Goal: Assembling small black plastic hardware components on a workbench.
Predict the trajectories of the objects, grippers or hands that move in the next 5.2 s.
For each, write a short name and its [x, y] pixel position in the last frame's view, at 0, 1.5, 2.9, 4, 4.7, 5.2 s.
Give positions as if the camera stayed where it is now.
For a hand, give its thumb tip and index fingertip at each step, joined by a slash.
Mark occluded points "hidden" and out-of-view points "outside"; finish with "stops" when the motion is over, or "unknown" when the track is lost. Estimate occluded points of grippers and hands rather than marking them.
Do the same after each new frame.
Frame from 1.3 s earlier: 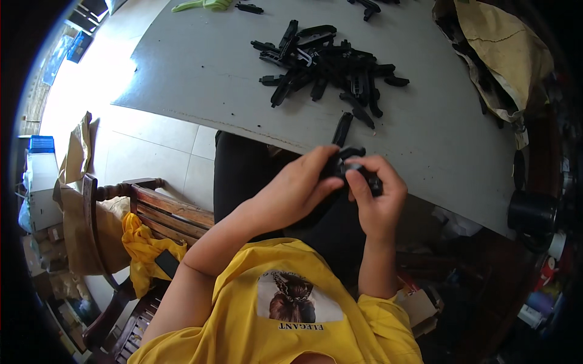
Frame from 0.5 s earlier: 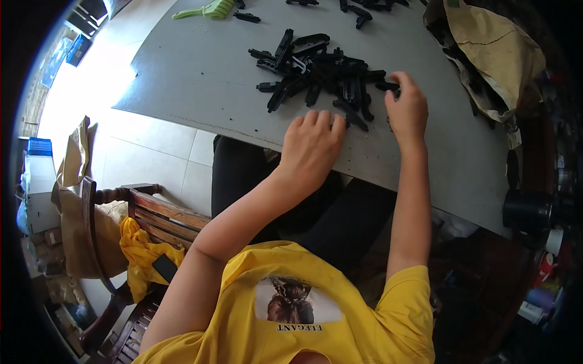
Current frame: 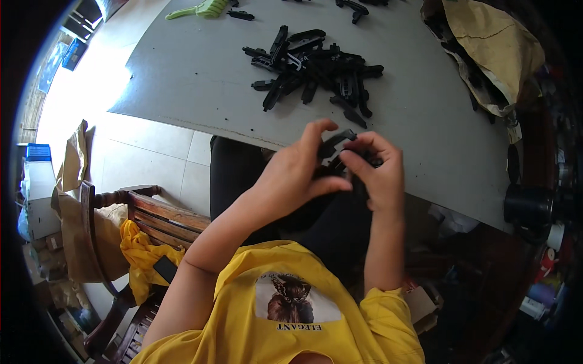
black plastic housing: [264, 86] [264, 98] [255, 98] stops
black plastic lever: hidden [377, 86] [379, 105] [372, 175] hidden hidden
left hand: [338, 169]/[328, 132] [257, 108]/[250, 98] [348, 184]/[351, 163] [343, 173]/[344, 145] [345, 117]/[345, 108] [335, 125]/[339, 110]
right hand: [343, 152]/[348, 146] [381, 92]/[381, 77] [363, 173]/[376, 158] [360, 156]/[360, 139] [329, 195]/[334, 178] [456, 80]/[463, 75]

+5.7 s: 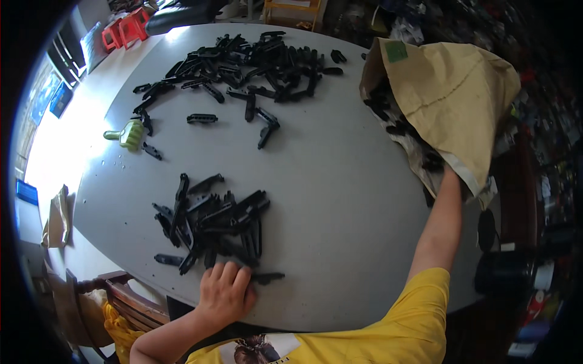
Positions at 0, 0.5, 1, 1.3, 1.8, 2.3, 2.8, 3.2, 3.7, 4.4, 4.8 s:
black plastic housing: [169, 260] [169, 260] [169, 260] [169, 260] [169, 260] [169, 260] [169, 260] [182, 274] [201, 292] [247, 323] [245, 337]
black plastic housing: [267, 277] [267, 277] [267, 277] [237, 282] [191, 313] [220, 326] [235, 345] hidden hidden hidden hidden
bunch of black plastic parts: hidden [372, 124] [312, 156] [292, 207] [288, 235] stops
black plastic lever: hidden hidden hidden hidden [290, 282] [255, 322] [250, 340] hidden hidden hidden hidden
black plastic lever: hidden hidden hidden hidden hidden hidden hidden [296, 313] [263, 325] [264, 330] [257, 342]
left hand: [246, 290]/[247, 273] [245, 286]/[247, 270] [247, 276]/[246, 266] [235, 273]/[233, 263] [197, 293]/[207, 288] [240, 327]/[230, 302] [246, 345]/[241, 323] [187, 281]/[188, 268] [207, 300]/[196, 281] [250, 335]/[252, 313] [250, 350]/[254, 326]
right hand: [450, 128]/[465, 120] [387, 113]/[393, 97] [293, 161]/[302, 136] [262, 208]/[273, 179] [290, 274]/[301, 262] [249, 322]/[260, 309] [241, 346]/[253, 327] [284, 306]/[281, 300] [264, 325]/[271, 315] [261, 334]/[265, 325] [252, 346]/[260, 321]

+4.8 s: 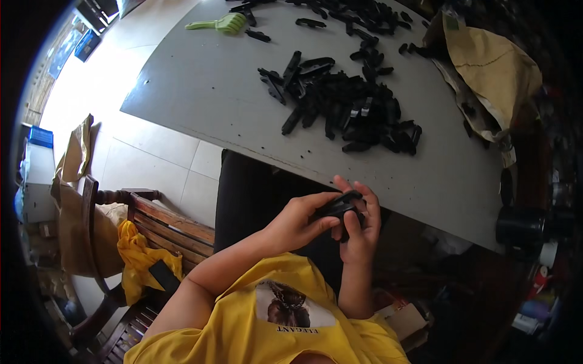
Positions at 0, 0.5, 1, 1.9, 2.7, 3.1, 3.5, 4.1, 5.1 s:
black plastic lever: hidden hidden [398, 188] [360, 202] hidden hidden hidden hidden hidden
black plastic housing: [292, 120] [292, 120] [292, 120] [292, 120] [292, 120] [282, 121] [328, 179] hidden hidden
black plastic lever: hidden hidden hidden hidden hidden [373, 146] [341, 187] hidden hidden
black plastic housing: hidden hidden hidden hidden hidden hidden [309, 152] [330, 163] [344, 172]
black plastic lever: hidden hidden hidden hidden hidden hidden hidden [377, 191] [359, 183]
left hand: [339, 223]/[345, 196] [337, 220]/[347, 198] [332, 153]/[336, 135] [329, 169]/[326, 156] [306, 174]/[303, 162] [270, 125]/[266, 119] [326, 196]/[318, 165] [325, 192]/[334, 167] [342, 183]/[341, 169]
right hand: [346, 213]/[353, 188] [358, 218]/[363, 199] [390, 174]/[392, 169] [340, 196]/[345, 183] [333, 204]/[335, 198] [377, 147]/[381, 139] [341, 185]/[344, 186] [386, 183]/[390, 179] [352, 185]/[356, 179]

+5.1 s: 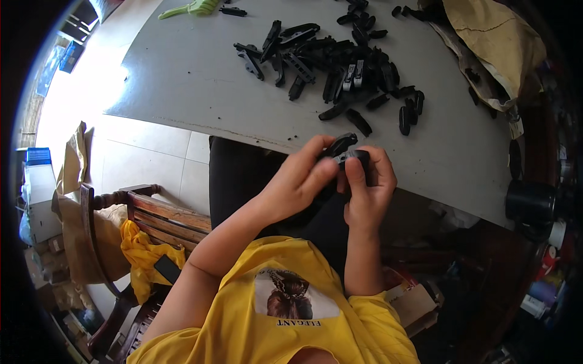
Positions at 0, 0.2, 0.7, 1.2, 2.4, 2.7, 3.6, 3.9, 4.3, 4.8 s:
black plastic housing: [338, 147] [340, 152] [339, 177] hidden hidden hidden hidden hidden hidden hidden
black plastic lever: [355, 158] [351, 168] [349, 184] hidden hidden hidden hidden hidden hidden hidden
black plastic housing: [251, 65] [251, 65] [251, 65] [250, 65] [314, 159] [318, 183] hidden hidden hidden hidden
black plastic lever: [359, 122] [359, 122] [359, 122] [361, 121] [325, 175] [331, 190] hidden hidden hidden hidden
black plastic housing: hidden hidden hidden hidden [262, 62] [262, 62] [278, 102] [326, 143] [331, 159] hidden
black plastic lever: [333, 111] [333, 111] [333, 111] [333, 111] [333, 111] [333, 111] [327, 152] [335, 154] [339, 167] hidden
left hand: [336, 160]/[335, 144] [342, 182]/[338, 148] [335, 199]/[343, 168] [247, 75]/[240, 71] [310, 184]/[313, 153] [306, 200]/[313, 177] [269, 109]/[266, 104] [324, 168]/[320, 140] [324, 180]/[329, 149] [277, 105]/[292, 83]
right hand: [347, 161]/[353, 154] [347, 168]/[350, 162] [338, 179]/[341, 168] [365, 119]/[370, 117] [315, 180]/[317, 155] [320, 191]/[326, 166] [338, 137]/[340, 128] [331, 154]/[347, 139] [341, 167]/[343, 139] [366, 123]/[363, 112]

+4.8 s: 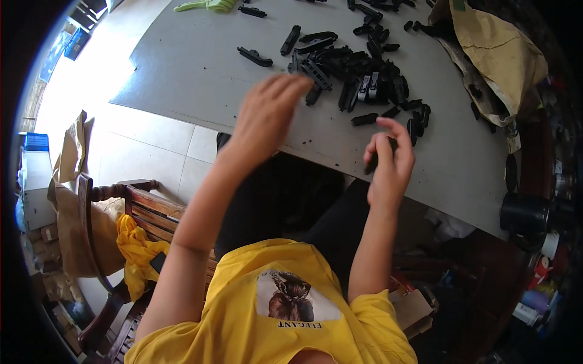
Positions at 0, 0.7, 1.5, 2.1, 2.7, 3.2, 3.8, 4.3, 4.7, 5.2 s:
black plastic housing: [295, 64] [337, 139] [349, 160] [355, 180] hidden hidden hidden hidden hidden hidden
black plastic lever: [364, 119] [353, 159] [360, 175] [364, 187] hidden hidden hidden hidden hidden hidden
black plastic housing: [255, 57] [255, 57] [255, 57] [255, 57] [276, 94] [295, 128] [344, 159] [331, 191] [283, 205] hidden
black plastic lever: hidden [390, 114] [390, 114] [390, 114] [396, 117] [369, 154] [359, 178] [343, 199] hidden hidden
black plastic housing: hidden [316, 74] [316, 74] [316, 74] [316, 74] [316, 74] [316, 74] [316, 74] [316, 74] [292, 69]
left hand: [293, 109]/[310, 88] [322, 144]/[326, 134] [338, 187]/[343, 149] [342, 201]/[351, 169] [256, 62]/[253, 54] [284, 131]/[288, 119] [334, 189]/[332, 164] [316, 212]/[311, 196] [316, 149]/[309, 131] [300, 74]/[291, 60]
right hand: [377, 132]/[374, 121] [355, 153]/[356, 151] [345, 175]/[370, 140] [354, 194]/[356, 169] [384, 117]/[393, 108] [369, 159]/[369, 146] [339, 176]/[349, 162] [316, 203]/[329, 183] [369, 176]/[371, 171] [409, 147]/[415, 145]

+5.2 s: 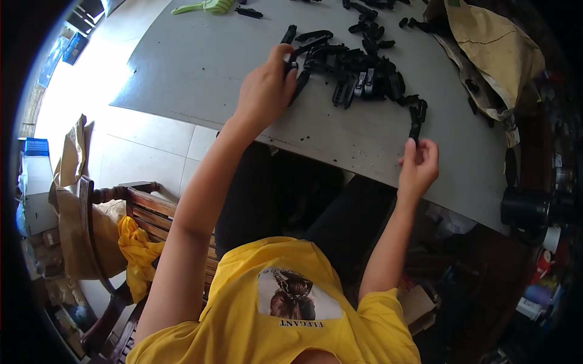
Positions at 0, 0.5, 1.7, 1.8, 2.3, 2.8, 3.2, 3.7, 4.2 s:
black plastic housing: [291, 66] [344, 135] hidden hidden hidden hidden hidden hidden hidden
black plastic lever: [414, 133] [360, 155] hidden hidden hidden hidden hidden hidden hidden
black plastic housing: [299, 86] [299, 86] [289, 72] [287, 75] [353, 144] [362, 168] hidden hidden hidden
black plastic lever: hidden [419, 116] [411, 136] [410, 142] [373, 156] [382, 170] hidden hidden hidden
black plastic lever: hidden [426, 108] [426, 108] [426, 108] [426, 108] [426, 108] [422, 110] [412, 143] [354, 143]
black plastic housing: hidden hidden hidden hidden [332, 65] [332, 65] [325, 63] [318, 60] [354, 126]
left hand: [299, 71]/[289, 58] [335, 151]/[335, 132] [275, 83]/[276, 68] [270, 86]/[269, 72] [345, 166]/[340, 134] [350, 182]/[356, 160] [335, 78]/[322, 70] [314, 78]/[304, 71] [333, 132]/[335, 121]
right hand: [408, 142]/[414, 140] [369, 154]/[371, 141] [407, 135]/[415, 129] [404, 142]/[412, 134] [355, 157]/[360, 149] [363, 170]/[372, 164] [430, 110]/[434, 103] [415, 137]/[418, 130] [360, 142]/[362, 141]

